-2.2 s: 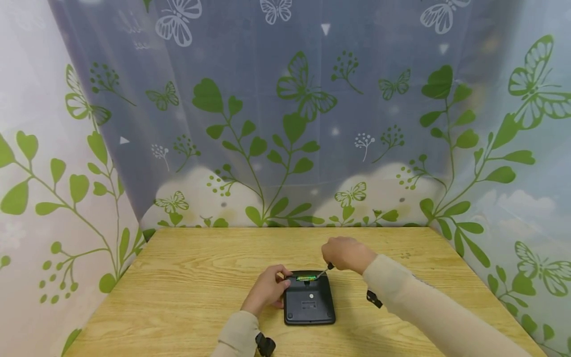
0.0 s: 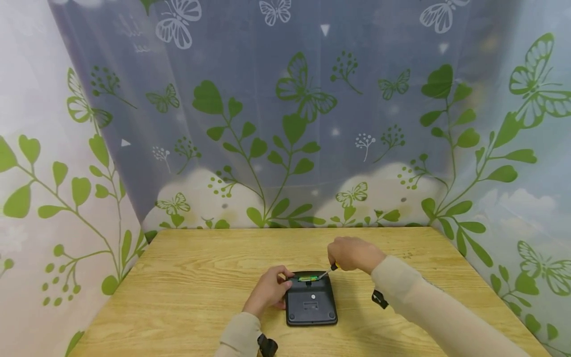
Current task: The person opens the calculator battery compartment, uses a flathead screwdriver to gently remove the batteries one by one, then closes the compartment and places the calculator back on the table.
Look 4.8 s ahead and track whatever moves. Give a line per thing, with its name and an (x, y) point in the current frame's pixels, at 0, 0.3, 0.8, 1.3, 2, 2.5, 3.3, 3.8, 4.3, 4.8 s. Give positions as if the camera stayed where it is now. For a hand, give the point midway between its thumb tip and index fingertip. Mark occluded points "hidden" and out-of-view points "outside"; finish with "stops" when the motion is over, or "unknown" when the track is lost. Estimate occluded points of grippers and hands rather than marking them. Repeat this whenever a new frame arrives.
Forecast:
yellow-handled flathead screwdriver: (334, 267) (331, 267) (327, 267) (332, 266) (336, 267) (337, 268) (338, 268) (338, 269) (342, 272) (345, 273)

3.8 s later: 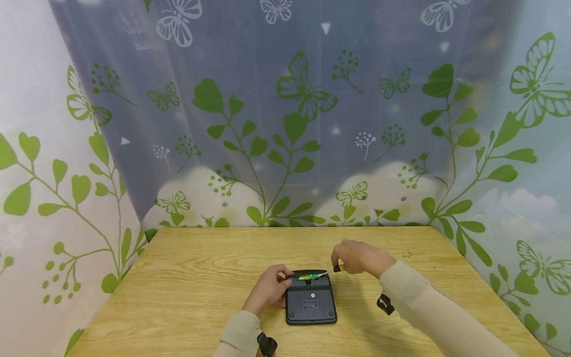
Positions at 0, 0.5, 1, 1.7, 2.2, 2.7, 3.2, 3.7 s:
yellow-handled flathead screwdriver: (338, 268) (341, 271) (345, 272) (361, 271) (369, 273) (377, 275) (387, 274) (394, 273)
right hand: (337, 265) (341, 268) (344, 269) (358, 269) (366, 271) (373, 272) (382, 272) (388, 269)

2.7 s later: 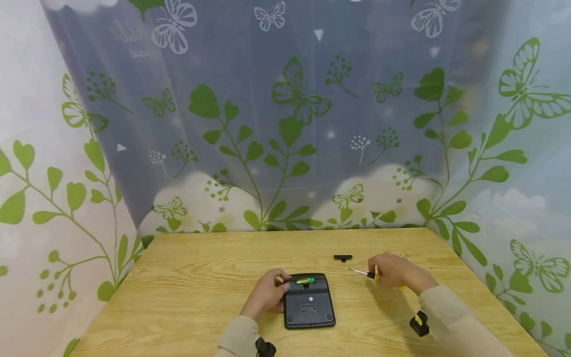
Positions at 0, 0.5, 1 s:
yellow-handled flathead screwdriver: (375, 277) (384, 275) (391, 275)
right hand: (371, 274) (379, 273) (385, 270)

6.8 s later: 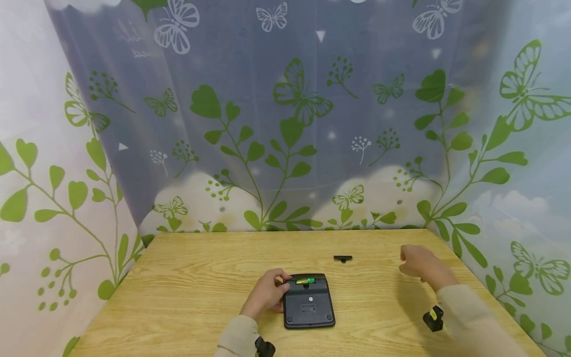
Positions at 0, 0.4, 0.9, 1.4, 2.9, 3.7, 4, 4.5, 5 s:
right hand: (393, 260) (369, 259) (352, 263) (342, 265) (322, 272) (311, 272) (307, 273) (304, 276) (302, 277)

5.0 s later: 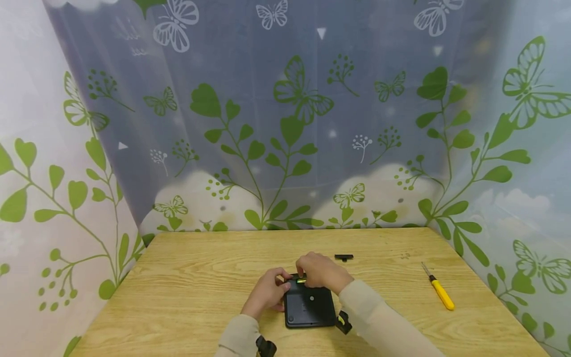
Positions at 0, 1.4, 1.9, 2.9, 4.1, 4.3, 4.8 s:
green and yellow battery: (303, 281) (307, 279) (312, 278) (325, 279) (345, 274) (351, 271) (357, 270)
right hand: (303, 276) (305, 274) (310, 274) (322, 276) (338, 272) (344, 270) (350, 268)

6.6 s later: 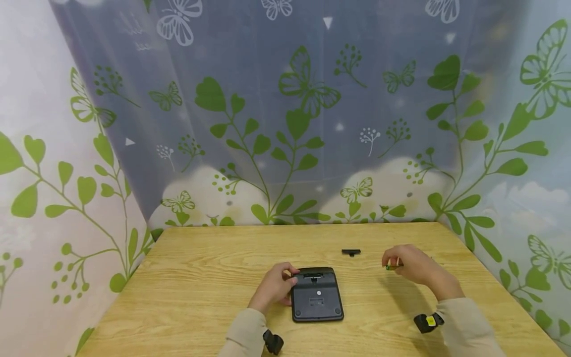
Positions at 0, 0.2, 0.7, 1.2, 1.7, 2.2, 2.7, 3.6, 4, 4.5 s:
green and yellow battery: (393, 268) (395, 267) (401, 270) stops
right hand: (383, 265) (386, 265) (393, 267) (396, 270) stops

